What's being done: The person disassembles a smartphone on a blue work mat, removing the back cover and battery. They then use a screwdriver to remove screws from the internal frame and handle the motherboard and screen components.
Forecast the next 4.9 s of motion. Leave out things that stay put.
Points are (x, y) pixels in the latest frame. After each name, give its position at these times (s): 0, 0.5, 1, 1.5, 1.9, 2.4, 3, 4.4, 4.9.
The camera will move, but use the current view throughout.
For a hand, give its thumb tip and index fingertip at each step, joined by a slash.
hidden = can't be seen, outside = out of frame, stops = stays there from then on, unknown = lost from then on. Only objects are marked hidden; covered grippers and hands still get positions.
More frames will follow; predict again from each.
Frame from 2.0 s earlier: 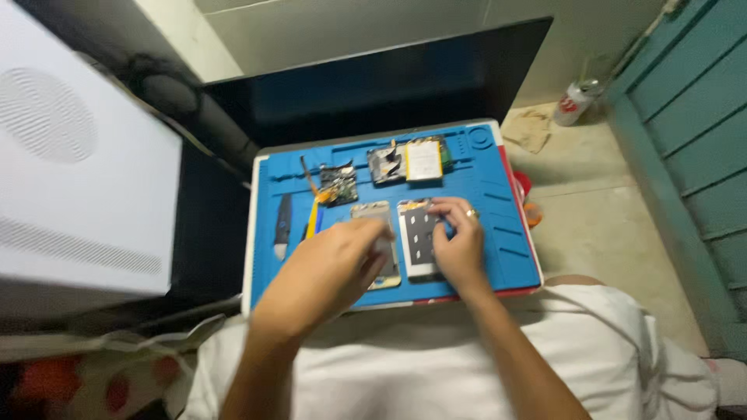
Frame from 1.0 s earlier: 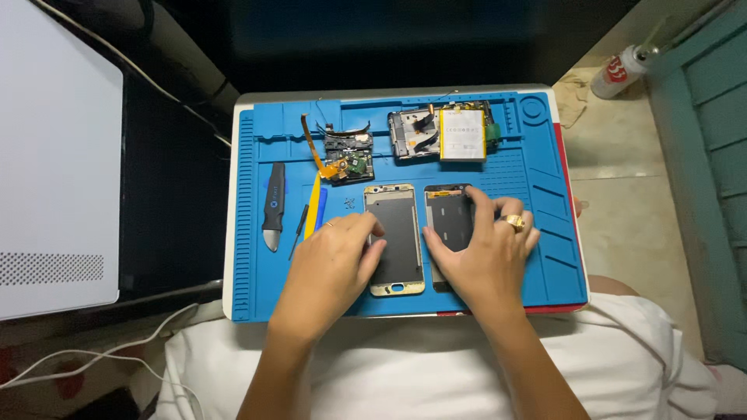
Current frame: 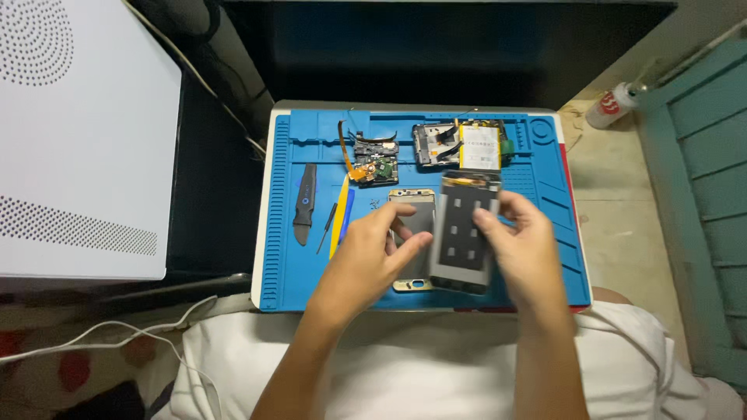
black phone display panel: (465, 231) (357, 181) (362, 178) (401, 200) (479, 231) (534, 215) (520, 213) stops
gold-edged phone front frame: (413, 239) (410, 237) (517, 223) stops
white battery with yellow edges: (480, 147) (480, 147) (480, 147) (480, 147) (480, 147) (480, 147) (480, 147) (349, 183) (344, 182)
left hand: (424, 237)/(416, 217) (340, 192)/(341, 176) (343, 188)/(346, 170) (383, 209)/(389, 192) (463, 249)/(462, 237) (404, 222)/(416, 201) (385, 205)/(395, 190) (335, 186)/(314, 147) (330, 183)/(310, 147)
right hand: (472, 211)/(476, 195) (385, 246)/(434, 196) (492, 227)/(545, 189) (494, 230)/(538, 192) (452, 280)/(498, 206) (509, 236)/(546, 199) (491, 201)/(516, 156) (477, 177)/(471, 108) (478, 165)/(466, 133)

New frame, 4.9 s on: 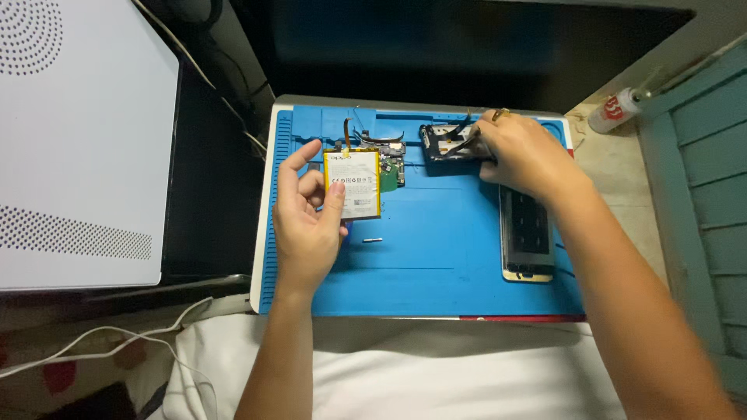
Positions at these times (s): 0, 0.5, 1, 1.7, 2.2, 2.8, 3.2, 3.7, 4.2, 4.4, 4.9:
white battery with yellow edges: (353, 184) (341, 178) (401, 205) (494, 137) stops
phone chassis with motherboard: (467, 142) (439, 226) stops
small silver screwdriver bit: (371, 239) (371, 239) (371, 239) (371, 239) (375, 239) (391, 233) (390, 230) (395, 232) hidden hidden hidden
left hand: (338, 186)/(319, 148) (328, 180)/(307, 142) (388, 209)/(375, 156) (366, 235)/(368, 229) (365, 240)/(363, 242) (383, 235)/(392, 231) (385, 233)/(386, 228) (393, 233)/(389, 234) (398, 235)/(400, 229) (399, 239)/(399, 235) (399, 238)/(394, 238)
right hand: (487, 168)/(476, 136) (459, 231)/(464, 238) (475, 223)/(464, 202) (505, 135)/(522, 99) (412, 274)/(423, 214) (417, 273)/(416, 226) (410, 276)/(427, 217) stops

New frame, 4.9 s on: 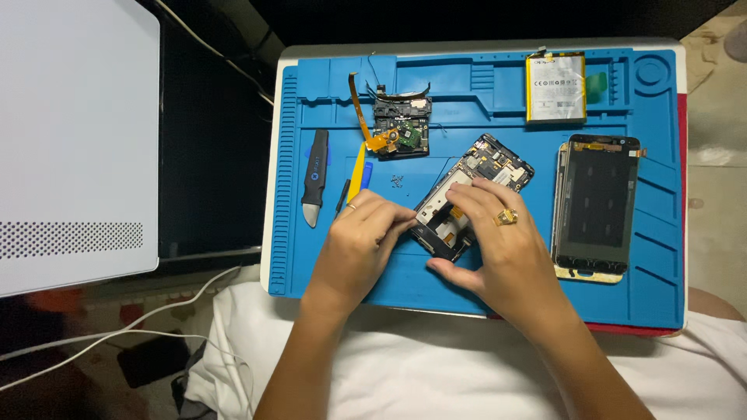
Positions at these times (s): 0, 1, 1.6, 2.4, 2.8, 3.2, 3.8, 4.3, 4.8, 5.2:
small silver screwdriver bit: hidden hidden hidden hidden hidden hidden (402, 218) (403, 216) (391, 209) (381, 204)
left hand: (414, 222)/(409, 221) (431, 215)/(397, 224) (413, 219)/(410, 222) (424, 207)/(394, 220) (415, 202)/(391, 214) (398, 212)/(394, 210) (400, 211)/(390, 216) (404, 212)/(390, 213) (391, 211)/(382, 214) (376, 208)/(369, 209)
right hand: (430, 261)/(450, 197) (426, 221)/(429, 210) (416, 221)/(414, 218) (478, 178)/(450, 157) (481, 176)/(451, 163) (448, 272)/(434, 195) (439, 270)/(437, 198) stops

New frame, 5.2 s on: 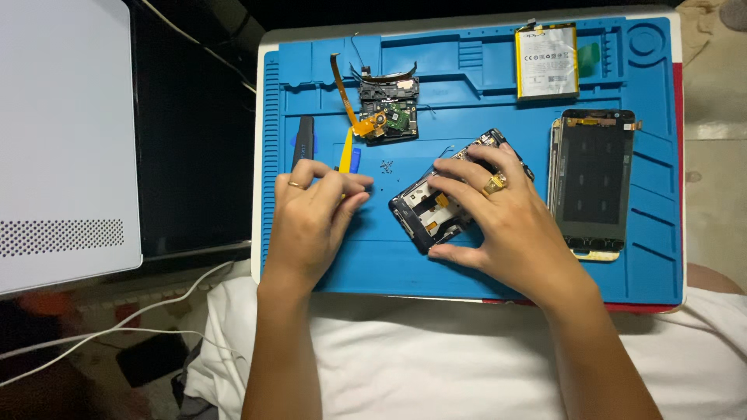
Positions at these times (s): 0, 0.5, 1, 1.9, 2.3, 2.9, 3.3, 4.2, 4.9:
small silver screwdriver bit: (370, 189) (391, 203) (379, 189) (374, 187) (392, 203) hidden hidden hidden hidden
left hand: (366, 194)/(358, 195) (390, 208)/(382, 204) (377, 193)/(374, 191) (367, 189)/(364, 187) (392, 205)/(383, 205) (418, 233)/(407, 228) (398, 201)/(389, 205) (393, 204)/(382, 201) (412, 206)/(411, 199)
right hand: (431, 253)/(431, 181) (428, 252)/(435, 178) (644, 150)/(660, 121) (549, 183)/(560, 147) (437, 243)/(451, 199) (434, 239)/(450, 198) stops

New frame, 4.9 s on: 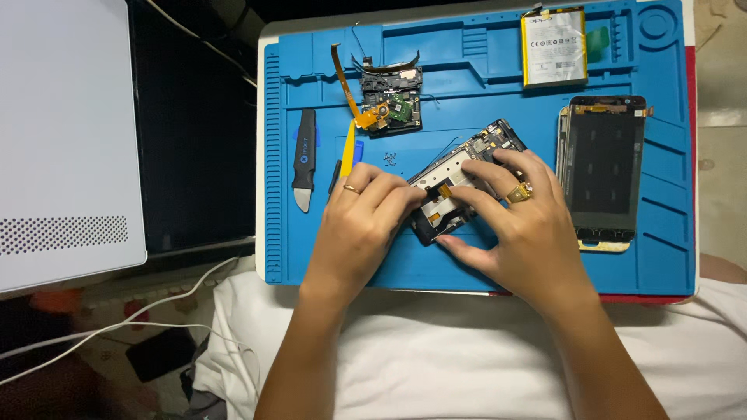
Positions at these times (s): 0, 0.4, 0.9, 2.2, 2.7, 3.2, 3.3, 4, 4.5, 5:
left hand: (417, 200)/(415, 193) (419, 195)/(414, 195) (424, 198)/(402, 206) (417, 133)/(415, 133) (395, 203)/(399, 199) (401, 200)/(402, 202) (400, 201)/(402, 201) (416, 200)/(418, 199) (431, 192)/(399, 200) (406, 193)/(386, 201)

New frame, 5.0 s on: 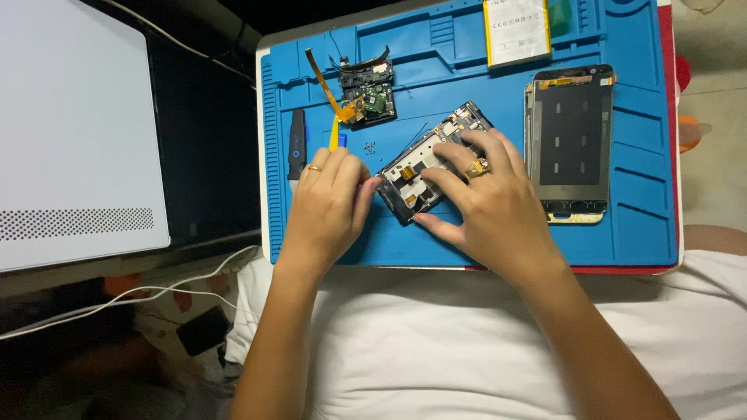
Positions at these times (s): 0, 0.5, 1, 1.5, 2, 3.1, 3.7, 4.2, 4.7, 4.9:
small silver screwdriver bit: hidden hidden hidden hidden hidden hidden hidden (340, 150) (321, 158) (323, 158)
left hand: (378, 178)/(361, 186) (378, 185)/(374, 185) (377, 181)/(375, 184) (395, 175)/(369, 188) (384, 183)/(370, 183) (395, 175)/(368, 188) (377, 178)/(362, 182) (334, 150)/(331, 164) (314, 159)/(313, 167) (315, 160)/(314, 169)
right hand: (417, 216)/(427, 174) (417, 213)/(426, 172) (417, 215)/(425, 174) (416, 214)/(426, 175) (417, 215)/(426, 173) (416, 215)/(425, 173) (418, 221)/(427, 163) (385, 186)/(405, 188) (397, 174)/(412, 178) (397, 174)/(415, 180)

